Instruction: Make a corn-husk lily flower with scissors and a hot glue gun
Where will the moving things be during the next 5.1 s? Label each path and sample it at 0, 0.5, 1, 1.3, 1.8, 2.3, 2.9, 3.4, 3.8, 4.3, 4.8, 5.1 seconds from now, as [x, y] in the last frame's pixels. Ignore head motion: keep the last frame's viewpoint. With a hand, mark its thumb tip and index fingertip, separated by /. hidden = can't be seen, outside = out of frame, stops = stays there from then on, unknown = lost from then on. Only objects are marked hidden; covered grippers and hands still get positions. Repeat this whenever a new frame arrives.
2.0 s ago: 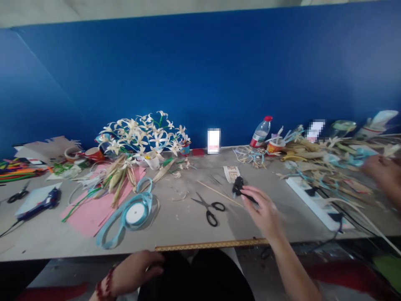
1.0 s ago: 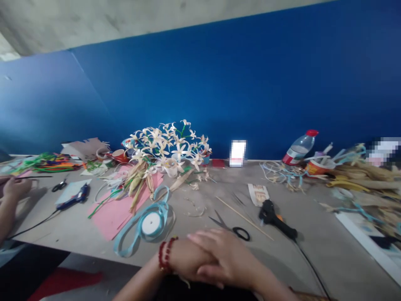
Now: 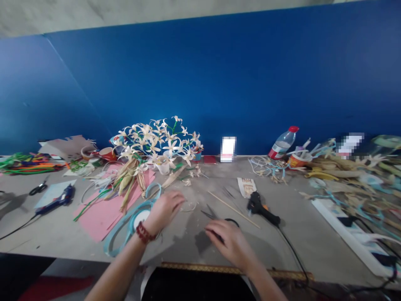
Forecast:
thin corn-husk flower stem piece: hidden hidden [208, 212] [199, 198] [209, 209] [208, 206] [208, 208] [209, 207] [218, 203] [213, 208] stops
left hand: [182, 204]/[188, 205] [184, 196]/[186, 198] [207, 215]/[207, 209] [200, 199]/[199, 195] [208, 205]/[206, 201] [207, 209]/[207, 212] [205, 208]/[206, 212] [208, 208]/[210, 214] [205, 203]/[208, 201] [212, 207]/[213, 213] [215, 210]/[212, 211] [212, 210]/[211, 213]
right hand: [209, 231]/[204, 231] [219, 230]/[213, 229] [212, 219]/[211, 206] [198, 229]/[199, 227] [212, 210]/[212, 206] [209, 207]/[210, 209] [213, 207]/[211, 208] [214, 207]/[211, 208] [220, 202]/[220, 205] [215, 204]/[217, 208] [213, 204]/[215, 209] [211, 205]/[214, 209]

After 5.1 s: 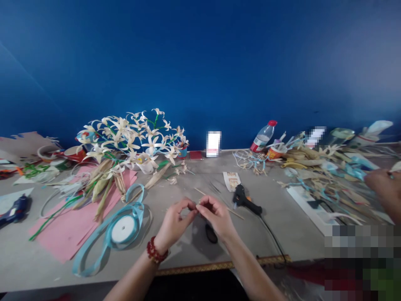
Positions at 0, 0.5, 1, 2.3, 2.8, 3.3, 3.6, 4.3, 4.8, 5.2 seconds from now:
thin corn-husk flower stem piece: [197, 208] [200, 211] [198, 211] [182, 194] [180, 200] [197, 203] [198, 205] [201, 213] [198, 207] [193, 205]
left hand: [199, 210]/[198, 213] [200, 212]/[200, 217] [196, 206]/[198, 212] [184, 189]/[182, 192] [181, 195]/[179, 196] [196, 202]/[195, 205] [197, 207]/[197, 211] [202, 214]/[200, 217] [197, 210]/[198, 213] [194, 205]/[192, 211]
right hand: [198, 205]/[201, 208] [201, 207]/[202, 210] [202, 207]/[203, 210] [175, 249]/[177, 234] [250, 236]/[247, 235] [263, 244]/[262, 239] [201, 205]/[201, 203] [201, 210]/[202, 216] [199, 207]/[199, 211] [242, 203]/[243, 193]

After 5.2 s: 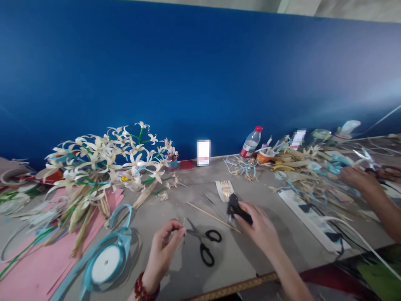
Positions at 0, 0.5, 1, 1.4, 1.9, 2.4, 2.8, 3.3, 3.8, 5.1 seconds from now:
black hot glue gun: [237, 209] [236, 208] [237, 208] [240, 205] [239, 210] [276, 193] [277, 209] [233, 231] [221, 238] [215, 237]
thin corn-husk flower stem piece: [184, 227] [185, 231] [188, 232] [187, 231] [221, 203] [223, 202] [222, 197] [200, 221] [191, 226] [190, 224]
left hand: [184, 228]/[184, 234] [185, 229]/[184, 236] [188, 231]/[186, 237] [187, 231]/[186, 237] [218, 204]/[221, 206] [221, 203]/[223, 204] [221, 197]/[220, 201] [201, 220]/[198, 224] [192, 225]/[190, 229] [192, 223]/[189, 227]
right hand: [236, 216]/[236, 204] [240, 215]/[238, 208] [241, 216]/[241, 212] [243, 212]/[244, 208] [243, 218]/[242, 211] [274, 197]/[263, 191] [272, 213]/[261, 213] [224, 237]/[220, 238] [212, 242]/[212, 245] [213, 240]/[214, 243]

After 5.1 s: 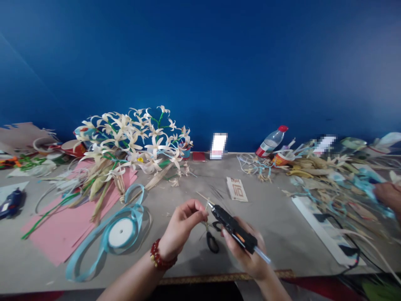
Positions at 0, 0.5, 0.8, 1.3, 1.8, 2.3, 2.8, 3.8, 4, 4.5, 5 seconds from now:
black hot glue gun: [234, 227] [231, 227] [245, 204] [246, 207] [246, 211] stops
thin corn-husk flower stem piece: [206, 212] [207, 217] [186, 214] [162, 214] [164, 220] [179, 213] [192, 215] [195, 221] [195, 221] stops
small pale corn-husk petal: hidden hidden hidden hidden [175, 183] [188, 200] [194, 204] [196, 209] stops
left hand: [208, 211]/[205, 214] [207, 212]/[204, 217] [186, 213]/[184, 219] [163, 210]/[162, 216] [164, 216]/[161, 223] [178, 211]/[177, 218] [192, 216]/[189, 221] [197, 221]/[194, 226] stops
right hand: [226, 230]/[227, 233] [225, 230]/[225, 232] [245, 212]/[246, 205] [237, 207]/[236, 203] [176, 182]/[177, 180] [189, 195]/[190, 196] [200, 206]/[199, 207] [203, 209]/[201, 212] [203, 209]/[201, 212] [205, 209]/[203, 205] [204, 211]/[202, 206]

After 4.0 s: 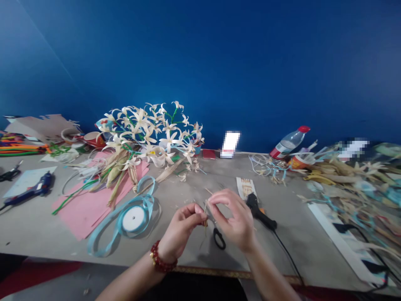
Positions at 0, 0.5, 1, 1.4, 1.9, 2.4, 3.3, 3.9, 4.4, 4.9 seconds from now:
black hot glue gun: [259, 212] [259, 212] [259, 212] [259, 212] [259, 212] [259, 212] [259, 212] [259, 212] [259, 212] [253, 205]
thin corn-husk flower stem piece: [206, 214] [206, 215] [207, 217] [208, 219] [204, 215] [205, 214] [205, 215] [198, 211] [188, 209] [182, 205]
small pale corn-husk petal: [207, 202] [209, 203] [209, 203] [210, 205] [211, 205] [210, 204] [210, 204] [201, 200] [190, 197] [183, 194]
left hand: [207, 215]/[204, 219] [208, 215]/[204, 220] [208, 216]/[205, 221] [210, 218]/[206, 223] [205, 213]/[202, 218] [204, 212]/[203, 217] [202, 214]/[203, 220] [196, 211]/[194, 214] [188, 207]/[184, 210] [181, 206]/[178, 207]
right hand: [213, 204]/[212, 206] [215, 204]/[215, 200] [214, 206]/[213, 200] [215, 207]/[213, 202] [221, 211]/[218, 202] [214, 213]/[208, 210] [212, 213]/[207, 212] [216, 216]/[211, 219] [209, 219]/[202, 219] [242, 205]/[241, 203]

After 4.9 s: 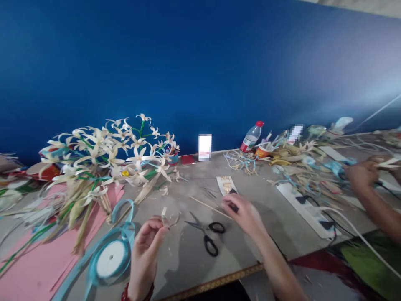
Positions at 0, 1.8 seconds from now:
thin corn-husk flower stem piece: [165, 225] [182, 222]
small pale corn-husk petal: [164, 212] [182, 206]
left hand: [164, 227]/[161, 229] [182, 219]/[180, 223]

